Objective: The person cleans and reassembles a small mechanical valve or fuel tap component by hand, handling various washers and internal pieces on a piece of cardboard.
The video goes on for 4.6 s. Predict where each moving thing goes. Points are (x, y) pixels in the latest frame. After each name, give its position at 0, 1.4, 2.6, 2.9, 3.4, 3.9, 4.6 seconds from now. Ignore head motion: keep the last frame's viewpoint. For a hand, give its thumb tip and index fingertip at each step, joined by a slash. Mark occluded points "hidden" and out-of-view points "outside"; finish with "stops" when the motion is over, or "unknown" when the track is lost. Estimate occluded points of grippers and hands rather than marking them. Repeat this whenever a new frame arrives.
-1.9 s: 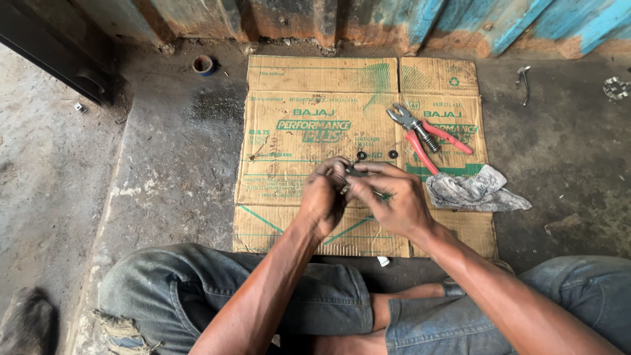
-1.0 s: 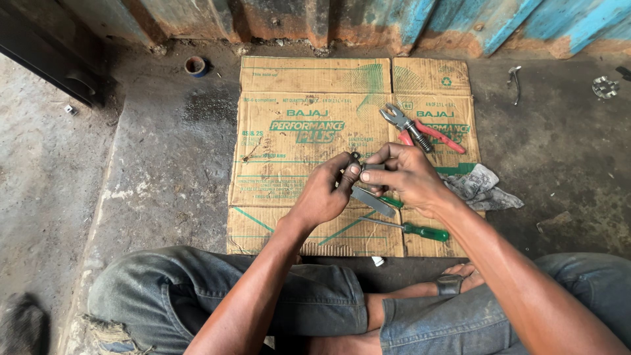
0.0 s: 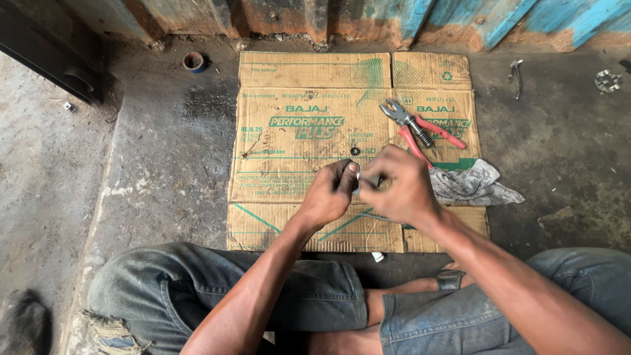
small metal valve piston: (357, 176) (359, 178) (353, 175) (358, 171) (370, 182) (346, 154) (356, 171)
small piece of dark sandpaper: (373, 181) (371, 191) (367, 180) (368, 184) (379, 176) (376, 157) (369, 175)
left hand: (354, 167)/(354, 184) (357, 168)/(357, 188) (350, 165)/(352, 185) (354, 164)/(351, 177) (360, 169)/(360, 178) (340, 160)/(349, 171) (358, 177)/(341, 181)
right hand: (366, 182)/(368, 176) (371, 185)/(376, 188) (359, 180)/(362, 177) (364, 169)/(366, 164) (369, 167)/(367, 154) (385, 147)/(385, 136) (366, 165)/(364, 158)

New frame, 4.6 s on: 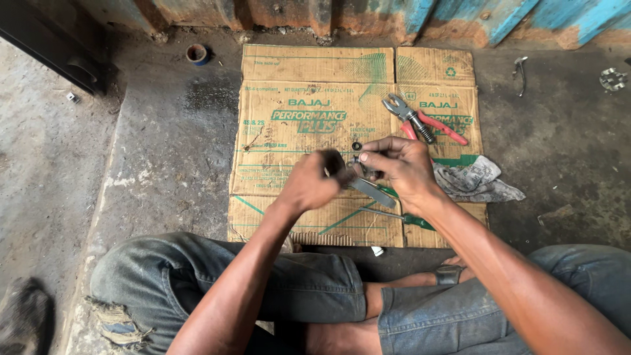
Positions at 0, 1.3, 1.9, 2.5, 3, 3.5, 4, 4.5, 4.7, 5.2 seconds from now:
small piece of dark sandpaper: (370, 169) (368, 188) (366, 172) (357, 163) (361, 167) (366, 171) (366, 169) (364, 164) stops
left hand: (359, 170)/(341, 174) (342, 159)/(350, 177) (350, 142)/(345, 161) (347, 146)/(346, 164) (343, 146)/(344, 161) (349, 149)/(349, 166) (351, 150)/(351, 173) (352, 147)/(345, 161) (348, 144)/(344, 159) (348, 147)/(344, 150)
right hand: (367, 159)/(365, 151) (357, 186)/(358, 184) (363, 159)/(365, 155) (364, 176)/(365, 181) (359, 171)/(366, 176) (360, 160)/(365, 154) (360, 161)/(356, 153) (364, 152)/(359, 147) (367, 149)/(360, 143) (366, 147)/(355, 153)

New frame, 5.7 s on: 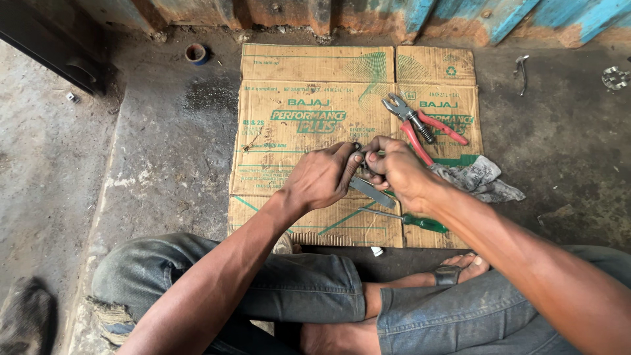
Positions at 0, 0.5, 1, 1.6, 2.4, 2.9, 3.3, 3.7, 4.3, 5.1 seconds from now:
small metal valve piston: (362, 163) (355, 161) (361, 161) (361, 157) (349, 164) (356, 152) (351, 155) (358, 157) (358, 152) (354, 156)
small piece of dark sandpaper: (370, 168) (366, 163) (369, 165) (372, 163) (374, 158) (375, 155) (382, 157) (369, 162) (370, 159) (363, 164)
left hand: (358, 158)/(350, 154) (348, 146)/(342, 166) (354, 155)/(347, 160) (354, 148)/(353, 157) (348, 146)/(356, 165) (349, 154)/(348, 152) (344, 161)/(353, 149) (340, 167)/(348, 155) (353, 155)/(347, 152) (347, 149)/(343, 155)
right hand: (365, 157)/(365, 159) (358, 170)/(359, 157) (366, 153)/(365, 157) (364, 165)/(365, 157) (358, 160)/(362, 154) (373, 136)/(372, 143) (380, 141)/(378, 149) (371, 146)/(363, 153) (365, 151)/(374, 150) (363, 155)/(366, 154)

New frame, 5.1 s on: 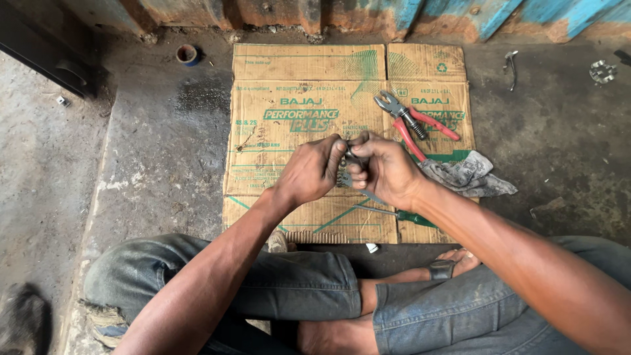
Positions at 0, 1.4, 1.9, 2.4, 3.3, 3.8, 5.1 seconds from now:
small piece of dark sandpaper: (359, 159) (357, 168) (365, 169) (380, 151) (350, 135) (348, 156) (369, 152)
left hand: (341, 144)/(339, 151) (346, 141)/(350, 169) (348, 146)/(347, 160) (332, 155)/(331, 149) (321, 140)/(340, 154) (326, 140)/(341, 146) (322, 145)/(342, 149)
right hand: (359, 150)/(361, 149) (354, 162)/(364, 160) (355, 156)/(360, 150) (378, 148)/(383, 136) (365, 161)/(363, 135) (354, 158)/(345, 156) (372, 151)/(362, 150)

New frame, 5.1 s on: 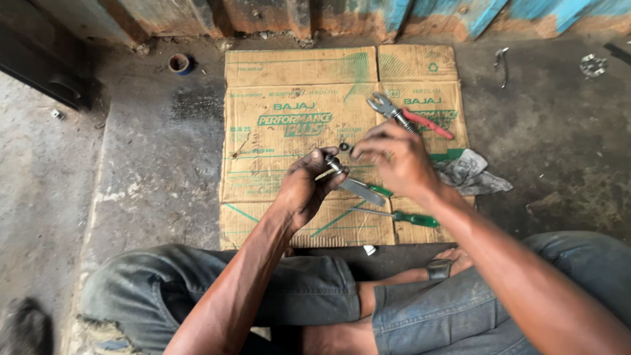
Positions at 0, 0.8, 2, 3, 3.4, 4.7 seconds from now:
small piece of dark sandpaper: (363, 156) hidden (366, 155) (347, 167) (347, 169) (353, 160)
left hand: (316, 151)/(336, 154) (330, 163)/(334, 159) (314, 146)/(332, 150) (326, 158)/(337, 161) (332, 161)/(340, 163) (322, 149)/(339, 153)
right hand: (366, 155)/(355, 154) (358, 179)/(339, 189) (367, 152)/(361, 146) (353, 161)/(340, 165) (360, 161)/(344, 161) (372, 161)/(355, 157)

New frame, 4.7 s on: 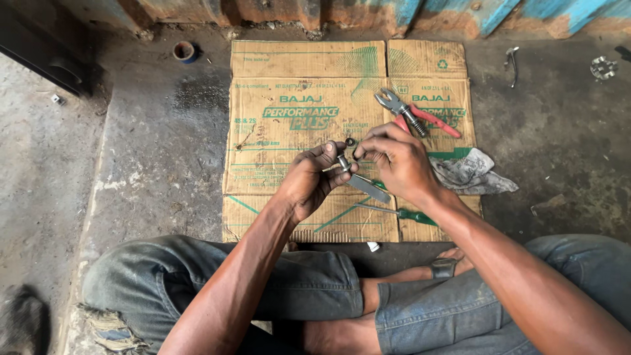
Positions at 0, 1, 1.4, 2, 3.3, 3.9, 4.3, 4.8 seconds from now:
small piece of dark sandpaper: (359, 155) hidden hidden hidden (371, 134) (348, 152) (352, 151) (363, 141)
left hand: (329, 143)/(346, 147) (330, 154)/(343, 152) (342, 160)/(349, 151) (338, 159)/(346, 154) (336, 157)/(347, 149) (334, 165)/(338, 145) (348, 169)/(356, 172) (334, 160)/(335, 148)
right hand: (378, 156)/(361, 151) (357, 169)/(342, 168) (362, 175)/(342, 178) (357, 168)/(340, 172) (374, 135)/(366, 134) (350, 158)/(342, 151) (354, 162)/(348, 140) (363, 148)/(361, 144)

